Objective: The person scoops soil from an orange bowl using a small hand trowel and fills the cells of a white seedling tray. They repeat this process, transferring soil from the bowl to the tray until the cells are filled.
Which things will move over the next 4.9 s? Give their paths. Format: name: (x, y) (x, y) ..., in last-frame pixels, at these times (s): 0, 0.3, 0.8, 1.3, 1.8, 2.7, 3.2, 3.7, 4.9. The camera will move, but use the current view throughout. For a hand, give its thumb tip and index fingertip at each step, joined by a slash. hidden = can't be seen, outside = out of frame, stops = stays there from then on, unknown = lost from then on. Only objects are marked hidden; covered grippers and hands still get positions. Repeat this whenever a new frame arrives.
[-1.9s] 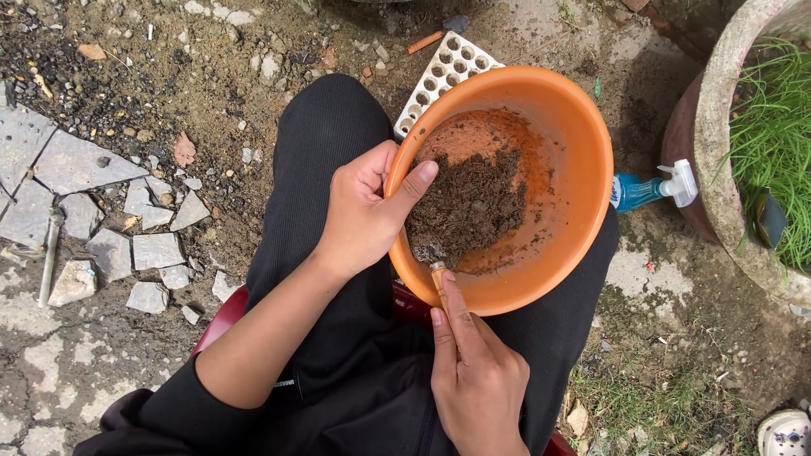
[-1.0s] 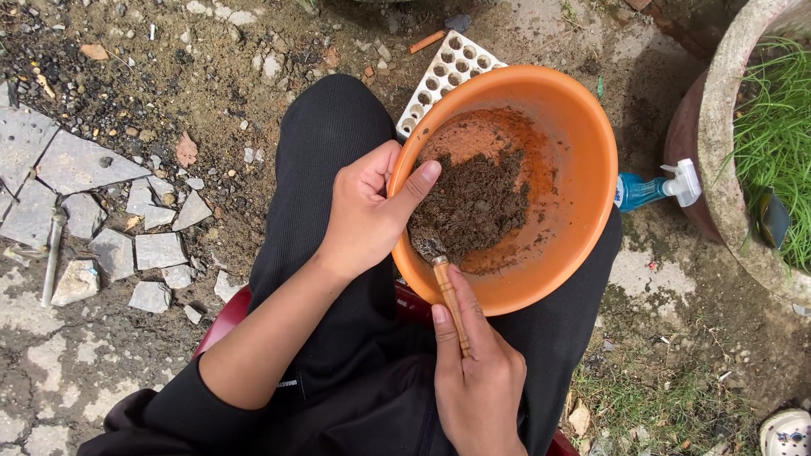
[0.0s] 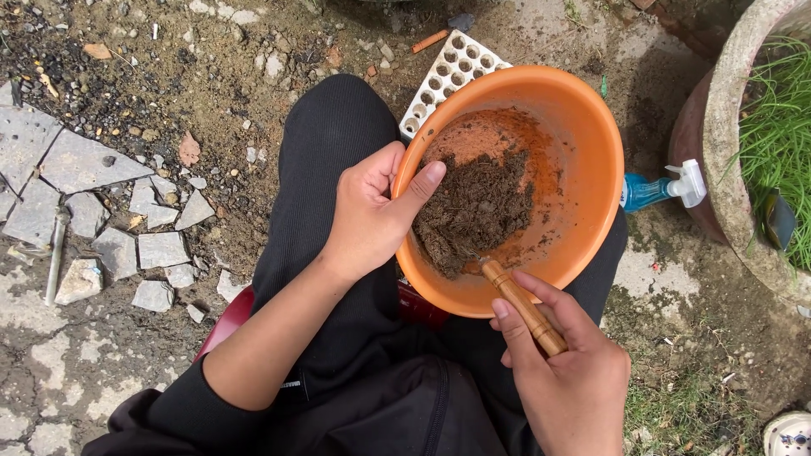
orange plastic bowl: (508, 191) (509, 192) (508, 189) (508, 191) (516, 191) (514, 189) (512, 193) (520, 198) (527, 202)
small hand trowel with wooden handle: (498, 275) (511, 272) (491, 271) (486, 271) (518, 269) (501, 275) (508, 282) (496, 299) (554, 242)
right hand: (501, 306)/(515, 273) (533, 284)/(540, 268) (519, 268)/(510, 270) (518, 275)/(506, 270) (569, 271)/(538, 268) (519, 311)/(522, 286) (556, 281)/(526, 293) (519, 310)/(520, 314) (576, 265)/(574, 250)

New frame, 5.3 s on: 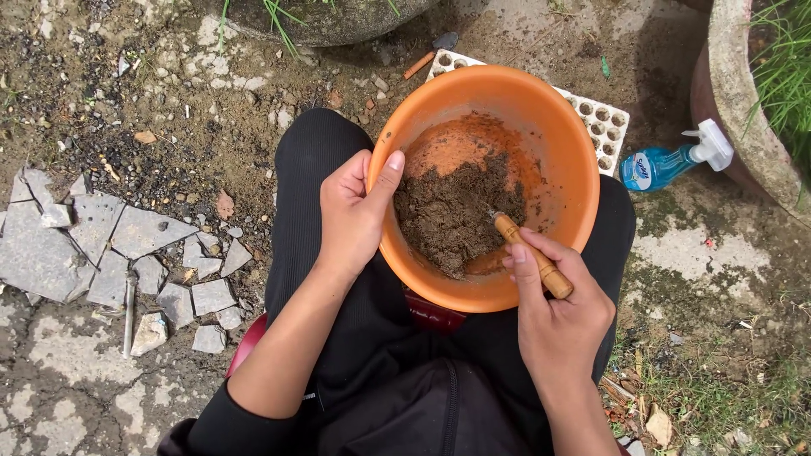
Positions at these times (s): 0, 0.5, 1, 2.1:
small hand trowel with wooden handle: (504, 225) (478, 238) (457, 258) (565, 230)
left hand: (397, 159)/(369, 198) (396, 159)/(368, 198) (396, 159)/(368, 199) (405, 154)/(370, 177)
right hand: (517, 251)/(525, 233) (487, 270)/(496, 247) (466, 281)/(473, 263) (626, 246)/(595, 241)

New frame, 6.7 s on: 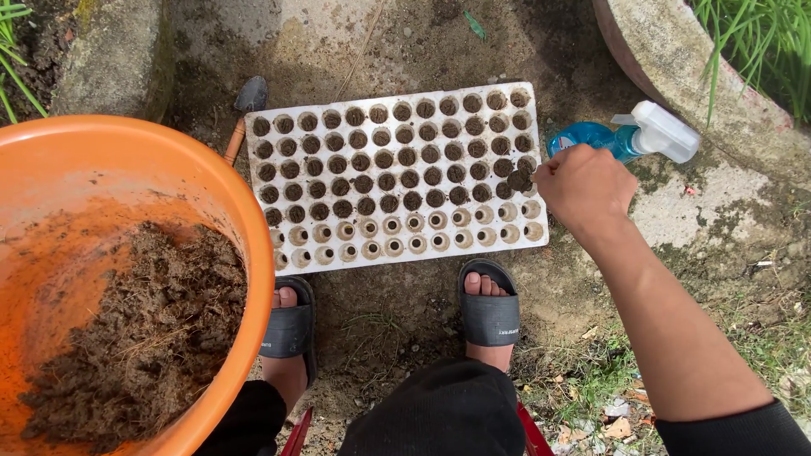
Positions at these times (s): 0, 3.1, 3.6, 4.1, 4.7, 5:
small hand trowel with wooden handle: (532, 176) (535, 187) outside outside outside outside
right hand: (546, 176)/(548, 182) (546, 191)/(541, 182) outside outside outside outside

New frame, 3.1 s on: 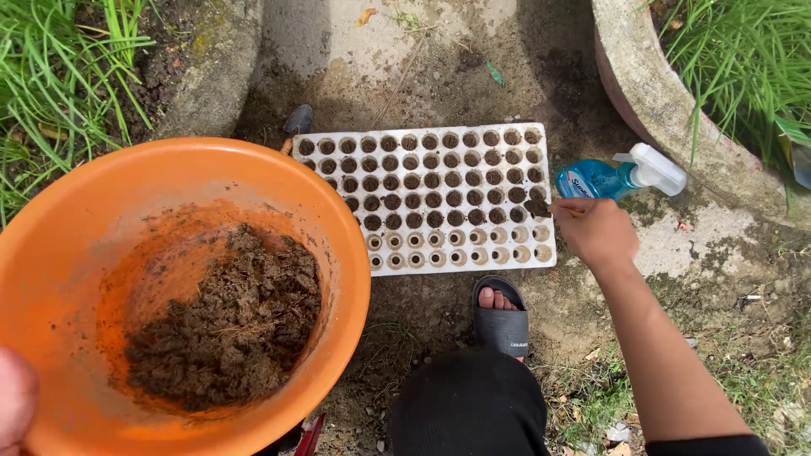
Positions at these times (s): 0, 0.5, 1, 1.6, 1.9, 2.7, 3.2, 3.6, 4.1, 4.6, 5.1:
small hand trowel with wooden handle: (550, 209) (659, 431) outside outside outside outside outside outside outside outside outside
right hand: (560, 213)/(556, 206) outside/(684, 439) outside outside outside outside outside outside outside outside outside

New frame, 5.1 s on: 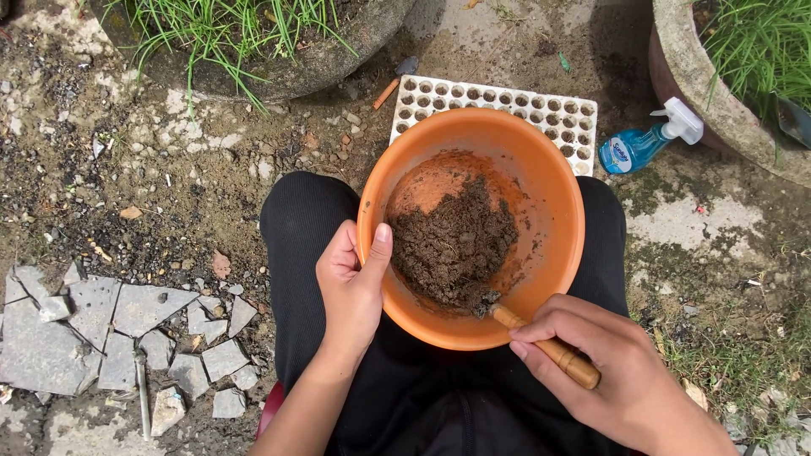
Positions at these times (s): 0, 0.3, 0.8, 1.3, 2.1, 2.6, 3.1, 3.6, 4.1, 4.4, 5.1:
small hand trowel with wooden handle: (504, 317) (515, 291) (502, 294) (528, 297) (517, 295) (527, 287) (531, 287) (526, 297) (495, 312) (509, 283) (520, 286)
right hand: (517, 350)/(516, 349) (537, 303)/(533, 318) (521, 301)/(530, 330) (553, 298)/(557, 335) (544, 287)/(541, 314) (567, 249)/(544, 278) (558, 277)/(555, 304) (546, 291)/(546, 316) (502, 343)/(507, 346) (527, 295)/(530, 298) (537, 282)/(545, 301)

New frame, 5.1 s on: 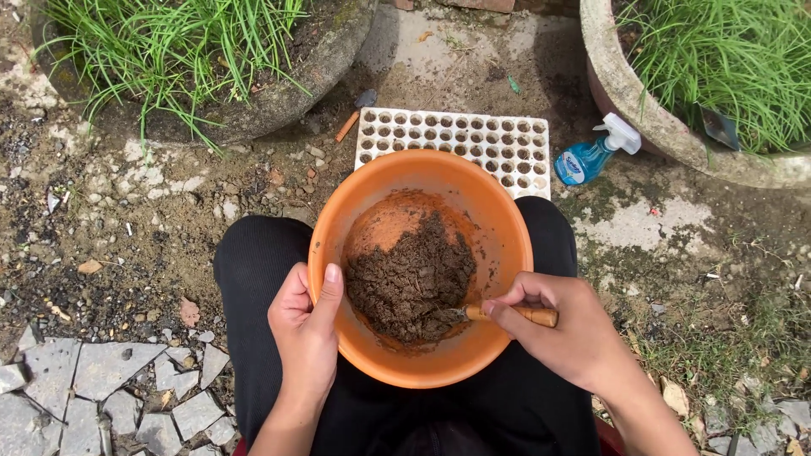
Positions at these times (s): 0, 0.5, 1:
small hand trowel with wooden handle: (475, 313) (484, 309) (511, 281)
right hand: (490, 308)/(500, 325) (495, 285)/(505, 308) (544, 252)/(531, 268)

